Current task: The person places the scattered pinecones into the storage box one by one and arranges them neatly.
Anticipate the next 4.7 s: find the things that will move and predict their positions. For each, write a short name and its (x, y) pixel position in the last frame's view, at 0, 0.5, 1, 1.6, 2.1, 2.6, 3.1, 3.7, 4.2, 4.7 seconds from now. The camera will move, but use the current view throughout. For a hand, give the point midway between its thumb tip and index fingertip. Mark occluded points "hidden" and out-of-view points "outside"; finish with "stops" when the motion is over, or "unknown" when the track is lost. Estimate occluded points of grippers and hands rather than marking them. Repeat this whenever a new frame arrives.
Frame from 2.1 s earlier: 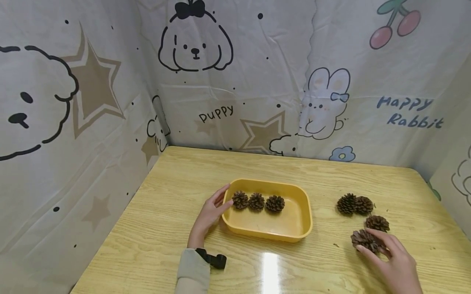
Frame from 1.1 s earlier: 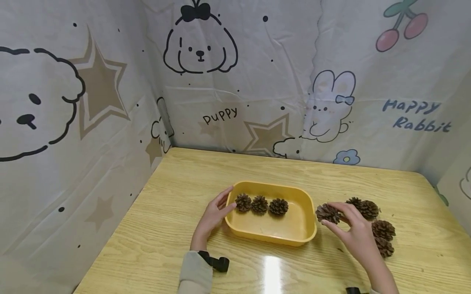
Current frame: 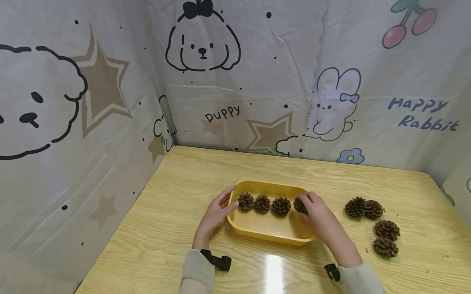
right hand: (295, 204) (289, 203) (289, 204) (288, 202) (300, 202) (331, 212) (362, 224) (379, 239) (381, 243) (374, 237)

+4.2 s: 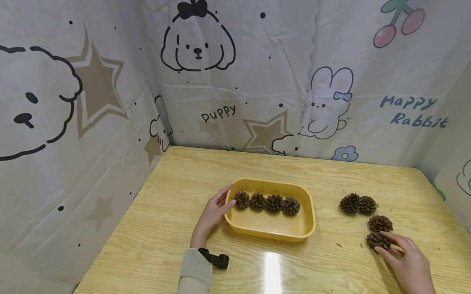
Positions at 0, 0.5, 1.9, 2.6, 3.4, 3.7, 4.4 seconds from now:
brown pinecone: (378, 241) (373, 235) (304, 213) (273, 211) (249, 213) (246, 215) (243, 216)
right hand: (375, 238) (369, 232) (302, 210) (272, 209) (247, 210) (244, 212) (239, 213)

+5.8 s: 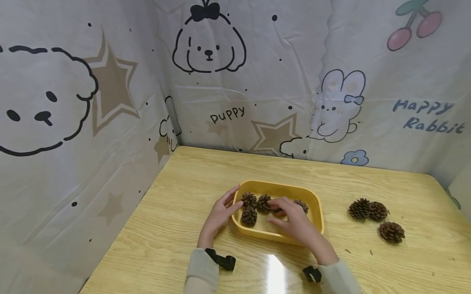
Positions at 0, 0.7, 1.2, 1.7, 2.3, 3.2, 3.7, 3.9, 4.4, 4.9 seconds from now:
brown pinecone: (392, 232) (392, 232) (392, 232) (392, 232) (392, 232) (392, 231) (383, 228) (378, 226) (361, 220) (347, 216)
right hand: (266, 209) (309, 208) (339, 213) (365, 218) (385, 220) (387, 223) (377, 221) (372, 220) (356, 216) (343, 212)

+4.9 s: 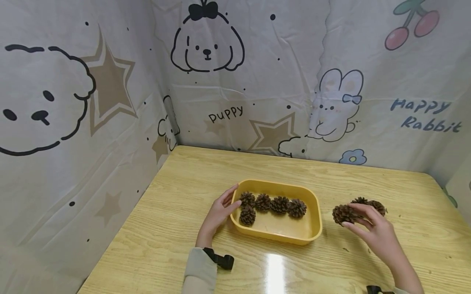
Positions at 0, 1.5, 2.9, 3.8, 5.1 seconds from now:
brown pinecone: (344, 215) (286, 214) (262, 220) stops
right hand: (341, 211) (283, 211) (258, 217) (263, 217) (320, 204)

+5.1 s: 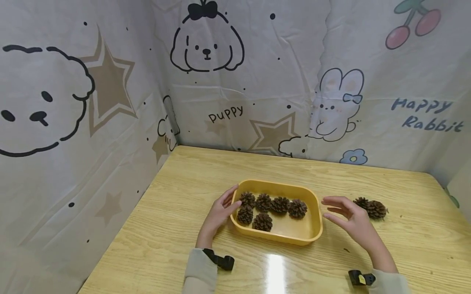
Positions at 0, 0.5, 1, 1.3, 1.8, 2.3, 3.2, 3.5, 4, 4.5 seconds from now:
brown pinecone: (377, 210) (377, 210) (377, 210) (377, 210) (377, 209) (378, 209) (384, 208) (381, 207) (365, 206) (340, 207)
right hand: (321, 205) (349, 203) (368, 200) (373, 203) (370, 204) (372, 205) (380, 204) (379, 204) (362, 203) (339, 206)

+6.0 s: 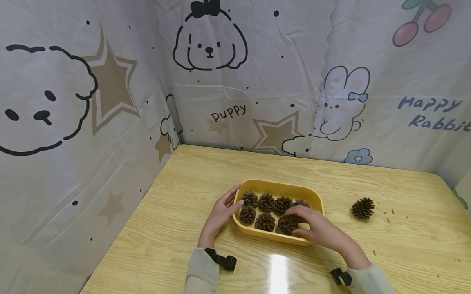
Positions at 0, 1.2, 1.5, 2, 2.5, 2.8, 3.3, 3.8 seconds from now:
brown pinecone: (288, 224) (279, 224) stops
right hand: (286, 222) (278, 221) (279, 222) (291, 216) (326, 202) (345, 200) (366, 197) (365, 198)

